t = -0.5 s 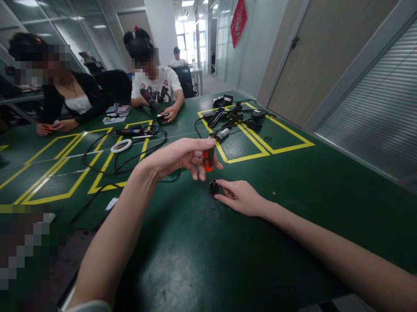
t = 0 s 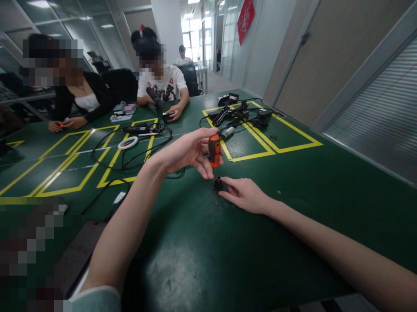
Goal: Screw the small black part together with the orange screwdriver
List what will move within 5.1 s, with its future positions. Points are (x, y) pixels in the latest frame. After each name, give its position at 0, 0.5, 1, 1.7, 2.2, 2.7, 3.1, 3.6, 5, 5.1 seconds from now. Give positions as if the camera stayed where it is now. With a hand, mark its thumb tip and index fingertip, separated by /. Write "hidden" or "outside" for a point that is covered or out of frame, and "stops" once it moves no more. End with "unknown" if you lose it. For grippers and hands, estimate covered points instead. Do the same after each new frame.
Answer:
left hand: (221, 128)/(226, 156) (225, 121)/(225, 156) (228, 129)/(221, 156) (218, 126)/(228, 154) (231, 136)/(224, 154) (220, 125)/(227, 154) (225, 138)/(223, 160) (232, 144)/(224, 160) (224, 133)/(220, 160) (226, 133)/(219, 158)

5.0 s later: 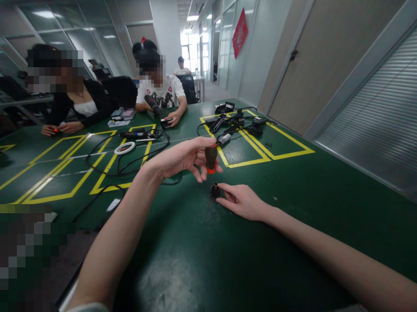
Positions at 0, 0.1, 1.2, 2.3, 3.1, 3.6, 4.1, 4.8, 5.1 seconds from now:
left hand: (220, 141)/(217, 167) (223, 141)/(216, 164) (220, 137)/(220, 158) (219, 132)/(220, 163) (225, 140)/(222, 163) (221, 137)/(220, 165) (230, 150)/(224, 164) (219, 173)/(222, 162) (219, 170)/(230, 142)
right hand: (216, 200)/(213, 192) (217, 200)/(212, 192) (217, 200)/(213, 193) (217, 200)/(213, 193) (218, 201)/(214, 193) (222, 203)/(215, 189) (225, 196)/(218, 183) (225, 196)/(216, 176) (224, 198)/(213, 179)

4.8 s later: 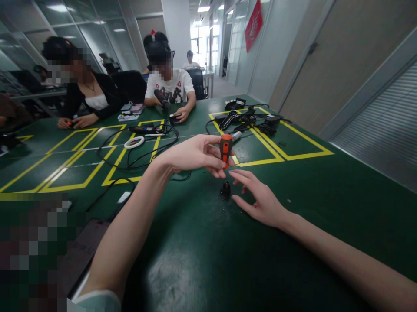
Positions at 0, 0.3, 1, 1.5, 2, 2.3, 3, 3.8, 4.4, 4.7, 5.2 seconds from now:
orange and black screwdriver: (225, 156) (227, 155) (227, 155) (224, 157) (222, 158) (222, 161) (193, 183) (203, 193) stops
small black part with metal tip: (225, 189) (225, 189) (225, 190) (226, 190) (226, 190) (226, 190) (230, 184) (247, 186) (262, 161) (248, 167) (247, 175)
left hand: (233, 170)/(235, 159) (232, 168)/(244, 139) (235, 154)/(246, 149) (227, 158)/(245, 157) (227, 157)/(246, 150) (226, 160)/(243, 153) (221, 162)/(213, 167) (219, 177)/(217, 180) stops
right hand: (234, 195)/(226, 174) (233, 197)/(223, 177) (232, 197)/(220, 181) (231, 196)/(220, 179) (230, 195)/(221, 179) (230, 196)/(220, 179) (229, 189)/(223, 184) (231, 190)/(232, 185) (262, 159)/(265, 158) (245, 175)/(256, 165) (243, 176)/(240, 160)

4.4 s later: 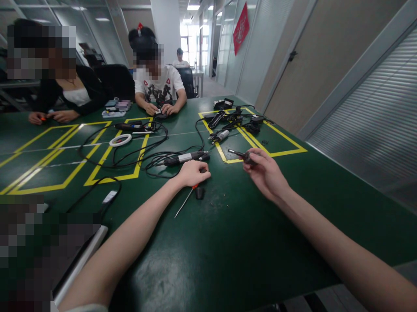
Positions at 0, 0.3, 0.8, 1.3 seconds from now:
small black part with metal tip: (246, 158) (234, 164) (233, 171) (230, 171)
right hand: (246, 156)/(249, 154) (231, 171)/(241, 162) (229, 172)/(227, 157) (229, 175)/(230, 165)

